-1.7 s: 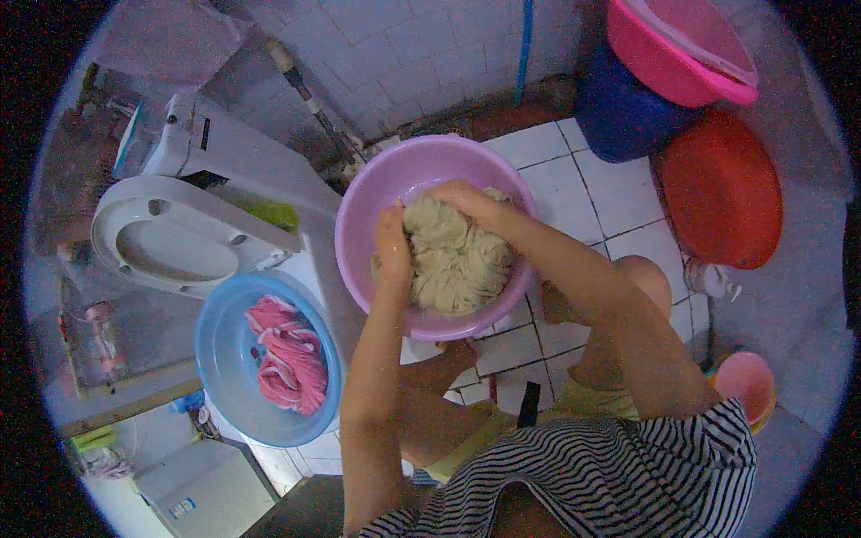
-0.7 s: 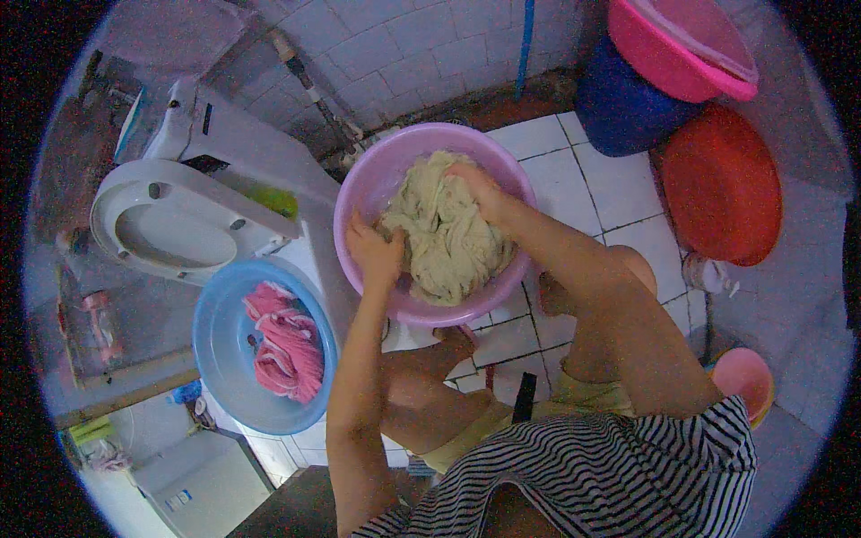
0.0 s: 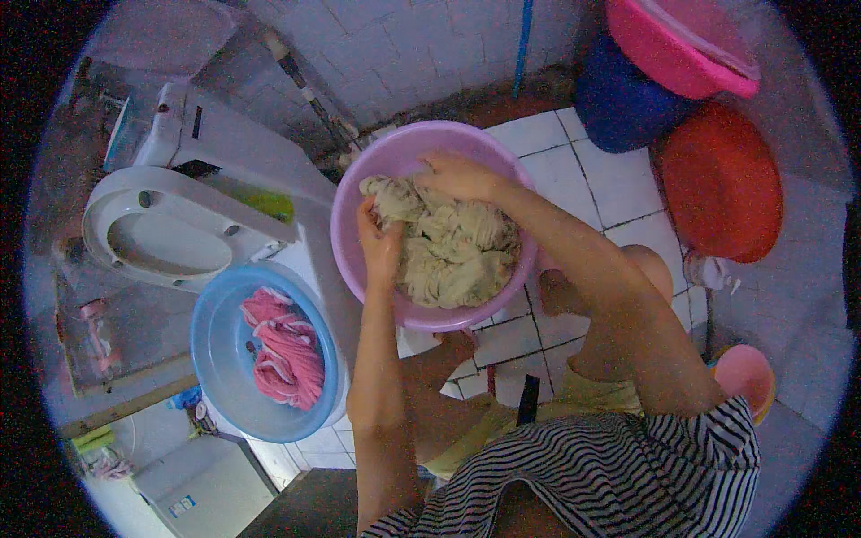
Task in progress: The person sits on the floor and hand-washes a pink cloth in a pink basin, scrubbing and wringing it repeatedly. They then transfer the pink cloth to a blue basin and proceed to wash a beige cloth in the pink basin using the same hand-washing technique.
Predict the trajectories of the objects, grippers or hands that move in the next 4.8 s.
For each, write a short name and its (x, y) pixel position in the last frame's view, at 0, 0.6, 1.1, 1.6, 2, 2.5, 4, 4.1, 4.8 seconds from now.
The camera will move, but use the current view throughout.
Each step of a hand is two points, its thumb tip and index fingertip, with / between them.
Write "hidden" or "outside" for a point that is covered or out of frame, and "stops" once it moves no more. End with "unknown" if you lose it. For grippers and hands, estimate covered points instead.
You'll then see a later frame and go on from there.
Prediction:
left hand: (400, 223)/(382, 196) (375, 249)/(375, 215) (408, 206)/(397, 182) (411, 203)/(393, 183) (427, 224)/(408, 197) (378, 182)/(399, 186) (440, 252)/(418, 209) (439, 250)/(417, 208) (423, 237)/(376, 201)
right hand: (414, 185)/(425, 164) (458, 218)/(457, 192) (427, 209)/(420, 172) (430, 211)/(446, 205) (437, 242)/(416, 190) (427, 166)/(423, 175) (450, 249)/(425, 204) (448, 248)/(424, 202) (446, 163)/(452, 164)

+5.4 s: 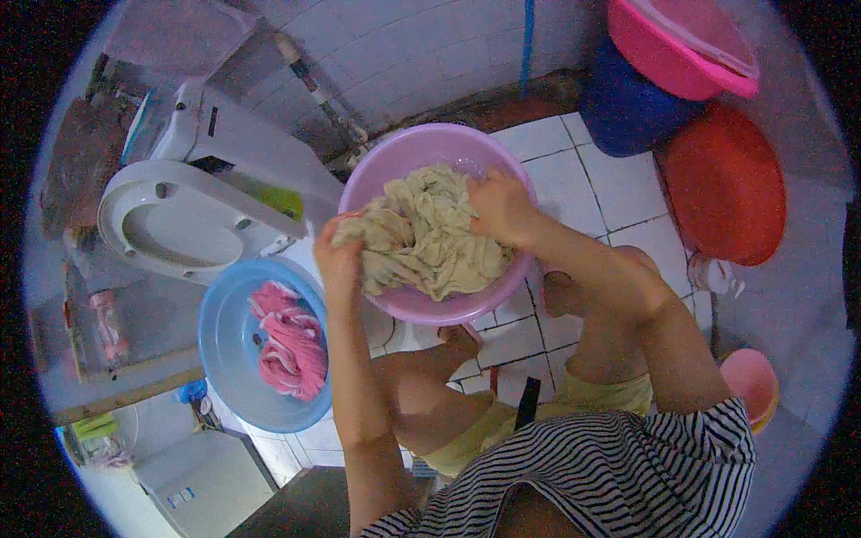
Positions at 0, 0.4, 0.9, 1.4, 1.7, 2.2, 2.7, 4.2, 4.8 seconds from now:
beige cloth: (428, 234) (417, 242) (411, 251) (412, 235) (415, 227) (450, 234) (461, 233) (467, 236) (460, 233)
left hand: (359, 238)/(358, 216) (337, 264)/(329, 230) (347, 241)/(331, 199) (345, 249)/(338, 188) (353, 231)/(348, 199) (413, 228)/(400, 209) (403, 183)/(409, 183) (418, 203)/(413, 188) (421, 227)/(408, 219)
right hand: (481, 223)/(471, 181) (441, 240)/(424, 215) (449, 289)/(452, 286) (425, 238)/(412, 211) (413, 201)/(413, 188) (415, 229)/(404, 193) (429, 168)/(425, 174) (445, 190)/(443, 188) (420, 220)/(404, 193)

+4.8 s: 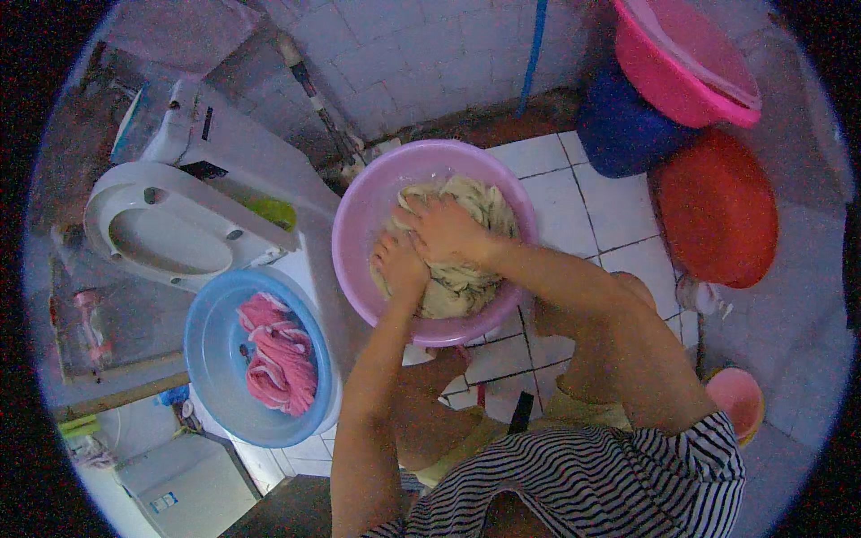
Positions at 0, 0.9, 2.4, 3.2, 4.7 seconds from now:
beige cloth: (455, 252) (453, 256) (419, 255) (409, 262) (408, 258)
left hand: (415, 244)/(402, 234) (436, 270)/(427, 241) (343, 232)/(368, 222) (317, 256)/(341, 239) (306, 260)/(332, 237)
right hand: (415, 238)/(400, 210) (465, 269)/(439, 237) (468, 234)/(476, 211) (452, 241)/(450, 219) (411, 262)/(399, 247)

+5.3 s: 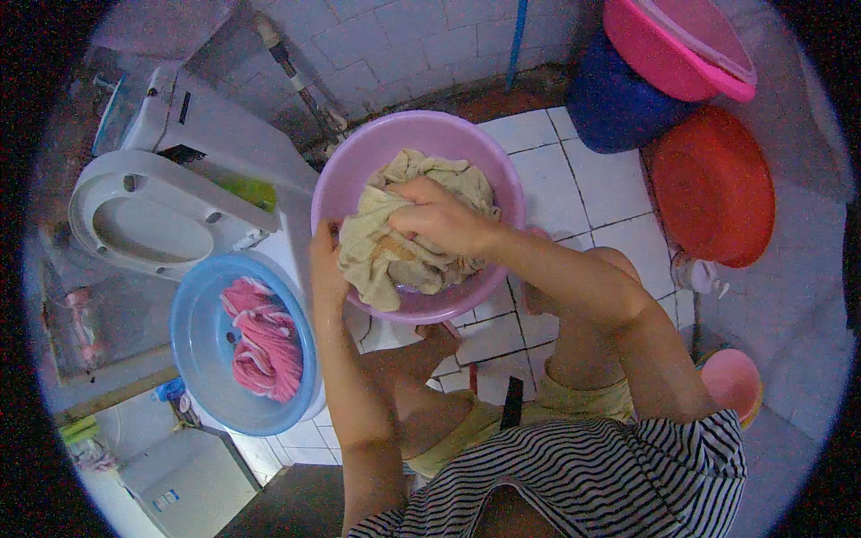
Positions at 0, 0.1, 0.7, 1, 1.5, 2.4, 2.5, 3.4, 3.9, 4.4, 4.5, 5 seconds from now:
beige cloth: (410, 231) (413, 230) (425, 214) (419, 230) (427, 229) (426, 224) (428, 223) (432, 221) (434, 215) (435, 232) stops
left hand: (351, 226)/(342, 218) (363, 221)/(364, 209) (367, 230)/(389, 223) (367, 233)/(358, 218) (391, 178)/(380, 171) (405, 209)/(388, 180) (406, 202)/(389, 177) (404, 245)/(386, 208) (370, 166)/(367, 163) (414, 233)/(403, 198) (412, 239)/(397, 205) (380, 175)/(376, 169)
right hand: (391, 227)/(371, 223) (393, 224)/(373, 226) (436, 136)/(418, 140) (414, 172)/(419, 152) (403, 186)/(405, 155) (409, 209)/(391, 172) (409, 204)/(396, 168) (436, 255)/(411, 215) (399, 172)/(407, 151) (450, 247)/(436, 219) (451, 254)/(430, 223) (406, 179)/(411, 171)

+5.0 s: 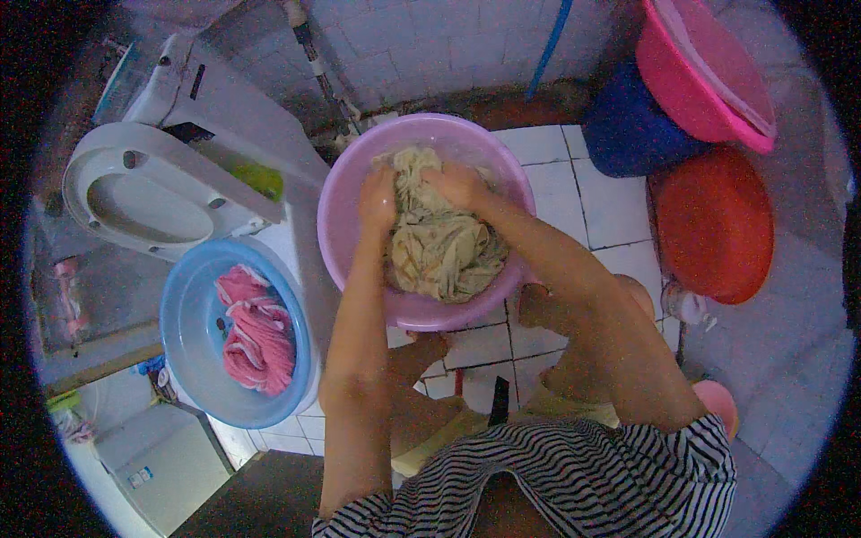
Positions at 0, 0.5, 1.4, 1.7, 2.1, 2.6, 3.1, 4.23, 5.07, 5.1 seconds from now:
beige cloth: (441, 231) (440, 255) (436, 223) (435, 256) (436, 233) (446, 225) (437, 230) (442, 246) (424, 235) (423, 231)
left hand: (394, 174)/(389, 166) (458, 237)/(437, 201) (384, 172)/(393, 167) (421, 244)/(407, 207) (405, 212)/(394, 190) (401, 172)/(407, 154) (408, 212)/(397, 187) (424, 197)/(411, 156) (424, 232)/(398, 203) (422, 227)/(396, 198)
right hand: (422, 182)/(426, 174) (450, 219)/(446, 183) (443, 135)/(431, 148) (449, 252)/(440, 210) (415, 229)/(407, 179) (451, 165)/(444, 166) (422, 236)/(413, 187) (432, 167)/(438, 141) (430, 241)/(405, 195) (426, 239)/(402, 191)

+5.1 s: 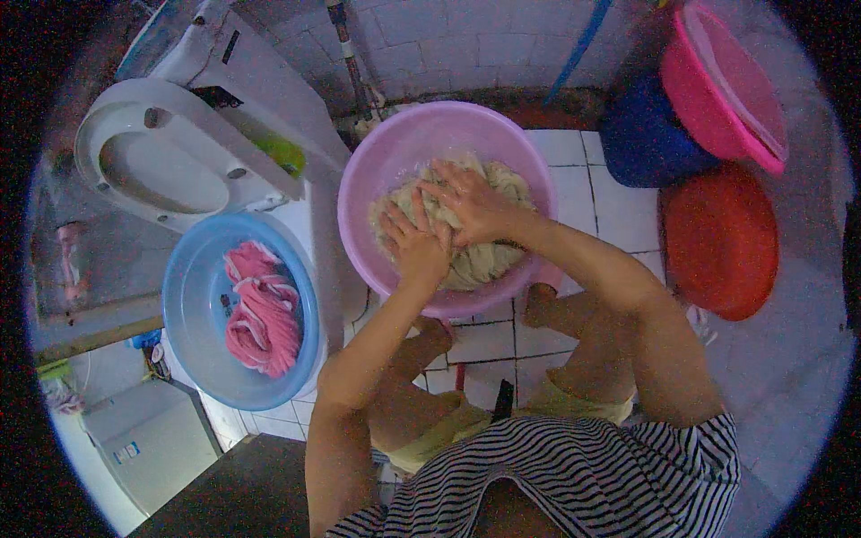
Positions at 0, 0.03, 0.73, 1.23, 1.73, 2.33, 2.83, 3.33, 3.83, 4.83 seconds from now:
beige cloth: (455, 225) (454, 221) (464, 234) (440, 266) (440, 266) (440, 266) (449, 269) (431, 316) (438, 283) (474, 276)
light pink plastic basin: (447, 210) (447, 210) (447, 210) (444, 204) (447, 205) (454, 225) stops
left hand: (439, 225)/(416, 194) (438, 220)/(414, 189) (437, 199)/(431, 175) (379, 234)/(356, 216) (379, 238)/(385, 231) (377, 261)/(366, 247) (450, 240)/(416, 207) (400, 230)/(402, 204) (341, 238)/(361, 193) (410, 247)/(389, 210)
right hand: (446, 234)/(426, 186) (442, 232)/(422, 182) (467, 185)/(466, 177) (524, 182)/(522, 175) (535, 196)/(529, 194) (540, 202)/(553, 174) (466, 200)/(472, 182) (466, 180)/(460, 172) (490, 223)/(484, 185) (473, 230)/(458, 205)

